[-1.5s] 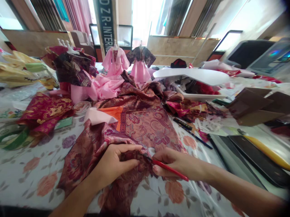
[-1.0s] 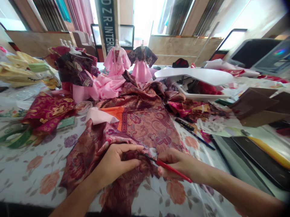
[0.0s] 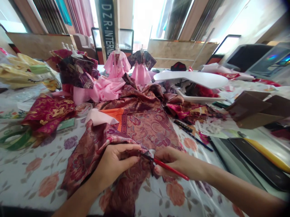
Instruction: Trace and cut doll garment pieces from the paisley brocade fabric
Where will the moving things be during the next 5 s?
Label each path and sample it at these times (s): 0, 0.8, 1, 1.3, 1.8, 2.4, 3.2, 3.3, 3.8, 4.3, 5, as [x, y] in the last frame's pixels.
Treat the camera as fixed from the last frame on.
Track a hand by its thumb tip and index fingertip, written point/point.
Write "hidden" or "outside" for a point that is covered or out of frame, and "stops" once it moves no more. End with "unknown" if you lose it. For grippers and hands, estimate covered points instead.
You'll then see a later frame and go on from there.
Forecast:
red-handled scissors: [160, 163] [161, 165] [159, 166] [158, 167] [159, 167] [166, 184] [155, 154] [151, 153] [154, 146] [157, 143] [160, 157]
paisley brocade fabric: [130, 134] [130, 133] [130, 132] [131, 132] [131, 132] [132, 137] [129, 139] [128, 138] [129, 138] [130, 139] [133, 141]
left hand: [140, 158]/[142, 147] [139, 158]/[140, 142] [140, 160]/[141, 142] [140, 161]/[142, 142] [141, 161]/[142, 142] [135, 176]/[128, 149] [125, 162]/[119, 146] [124, 161]/[115, 142] [123, 170]/[109, 147] [125, 178]/[120, 157] [120, 203]/[120, 172]
right hand: [152, 172]/[165, 174] [152, 173]/[166, 175] [151, 174]/[164, 174] [150, 174]/[165, 173] [150, 175]/[164, 175] [161, 199]/[173, 188] [152, 155]/[160, 156] [151, 153]/[156, 153] [153, 149]/[156, 147] [155, 145]/[159, 145] [158, 161]/[166, 163]

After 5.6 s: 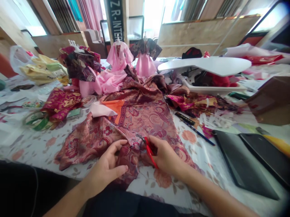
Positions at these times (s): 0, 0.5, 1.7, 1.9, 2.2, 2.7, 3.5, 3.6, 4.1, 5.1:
red-handled scissors: [148, 146] [156, 132] [157, 127] [157, 127] [158, 128] [159, 128] [176, 123] [176, 123] [185, 120] [183, 119]
paisley brocade fabric: [128, 127] [130, 132] [128, 124] [128, 123] [131, 132] stops
orange garment piece with pink lining: [110, 108] [110, 108] [110, 108] [110, 108] [110, 108] [108, 108] [146, 120] [146, 120] [150, 115] [147, 121]
left hand: [128, 166]/[129, 141] [131, 175]/[141, 152] [132, 145]/[137, 133] [143, 161]/[148, 141] [141, 162]/[148, 145] [118, 123]/[119, 121] [139, 111]/[138, 108] [130, 118]/[127, 111] [129, 101]/[132, 98] [138, 136]/[141, 123]
right hand: [143, 155]/[147, 151] [144, 136]/[150, 136] [157, 131]/[158, 129] [158, 132]/[159, 129] [157, 131]/[158, 128] [157, 130]/[158, 128] [164, 122]/[171, 123] [164, 123]/[170, 124] [175, 118]/[180, 120] [170, 119]/[174, 120]

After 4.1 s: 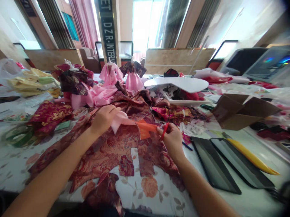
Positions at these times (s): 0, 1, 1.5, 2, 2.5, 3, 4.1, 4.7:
red-handled scissors: [165, 128] [163, 128] [155, 128] [152, 141] [154, 134] [131, 123] [137, 143] [129, 142]
orange garment piece with pink lining: [137, 125] [134, 130] [134, 129] [132, 134] [130, 135] [131, 137] [128, 137] [128, 137]
left hand: [117, 113]/[121, 110] [127, 146]/[129, 133] [128, 152]/[131, 134] [127, 163]/[133, 153] [123, 165]/[127, 155] [122, 165]/[126, 161] [105, 155]/[106, 156] [101, 159]/[102, 162]
right hand: [157, 127]/[162, 129] [153, 128]/[157, 129] [152, 132]/[156, 132] [149, 148]/[154, 146] [146, 135]/[154, 137] [133, 125]/[132, 123] [139, 146]/[142, 149] [131, 145]/[132, 146]

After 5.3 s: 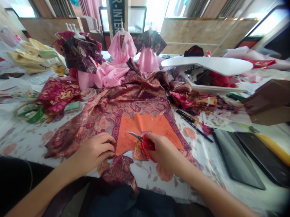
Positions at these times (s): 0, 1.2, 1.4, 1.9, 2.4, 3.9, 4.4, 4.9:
red-handled scissors: [144, 142] [146, 116] [148, 116] [150, 117] [162, 117] [147, 135] [145, 134] [152, 131]
left hand: [114, 150]/[114, 154] [137, 150]/[142, 133] [135, 148]/[142, 134] [145, 157]/[148, 133] [144, 152]/[149, 134] [129, 144]/[134, 131] [130, 146]/[134, 132] [129, 144]/[133, 130]
right hand: [146, 145]/[147, 146] [148, 119]/[146, 117] [150, 120]/[149, 119] [154, 119]/[152, 119] [164, 120]/[163, 118] [147, 139]/[144, 125] [147, 140]/[145, 131] [151, 134]/[151, 129]

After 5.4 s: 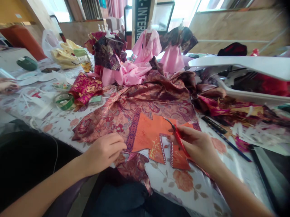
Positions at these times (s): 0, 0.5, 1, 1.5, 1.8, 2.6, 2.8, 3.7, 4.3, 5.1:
red-handled scissors: [177, 136] [164, 149] [157, 138] [157, 138] [157, 138] [166, 129] [165, 139] [163, 160] [156, 157] [155, 156]
left hand: [121, 146]/[127, 149] [122, 141]/[133, 138] [133, 145]/[139, 130] [133, 147]/[138, 131] unknown
right hand: [168, 135]/[174, 139] [158, 148]/[169, 154] [156, 140]/[155, 133] [158, 141]/[155, 135] [157, 141]/[155, 135] [161, 132]/[166, 130] [155, 141]/[163, 146] [148, 158]/[166, 176] [142, 162]/[164, 172] [143, 161]/[163, 171]

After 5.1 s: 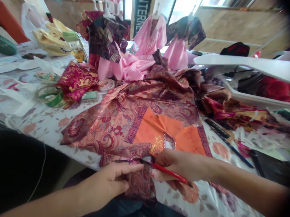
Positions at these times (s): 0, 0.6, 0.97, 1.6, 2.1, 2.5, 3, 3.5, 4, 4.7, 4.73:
red-handled scissors: [161, 168] [159, 166] [160, 166] [158, 165] [155, 164] [155, 164] [152, 164] [151, 163] [148, 163] [146, 165] [146, 166]
left hand: [131, 186]/[144, 166] [130, 187]/[145, 165] [130, 188]/[145, 165] [129, 189]/[145, 166] [131, 187]/[147, 166] [130, 188]/[147, 168] [129, 189]/[148, 169] [129, 190]/[150, 169] [129, 190]/[152, 177] [128, 189]/[145, 187] [129, 190]/[145, 186]
right hand: [148, 175]/[171, 185] [147, 171]/[172, 174] [148, 174]/[172, 175] [147, 173]/[171, 175] [143, 170]/[168, 174] [143, 170]/[168, 175] [140, 171]/[166, 178] [139, 171]/[165, 178] [137, 172]/[162, 174] [131, 173]/[154, 180] [131, 173]/[154, 179]

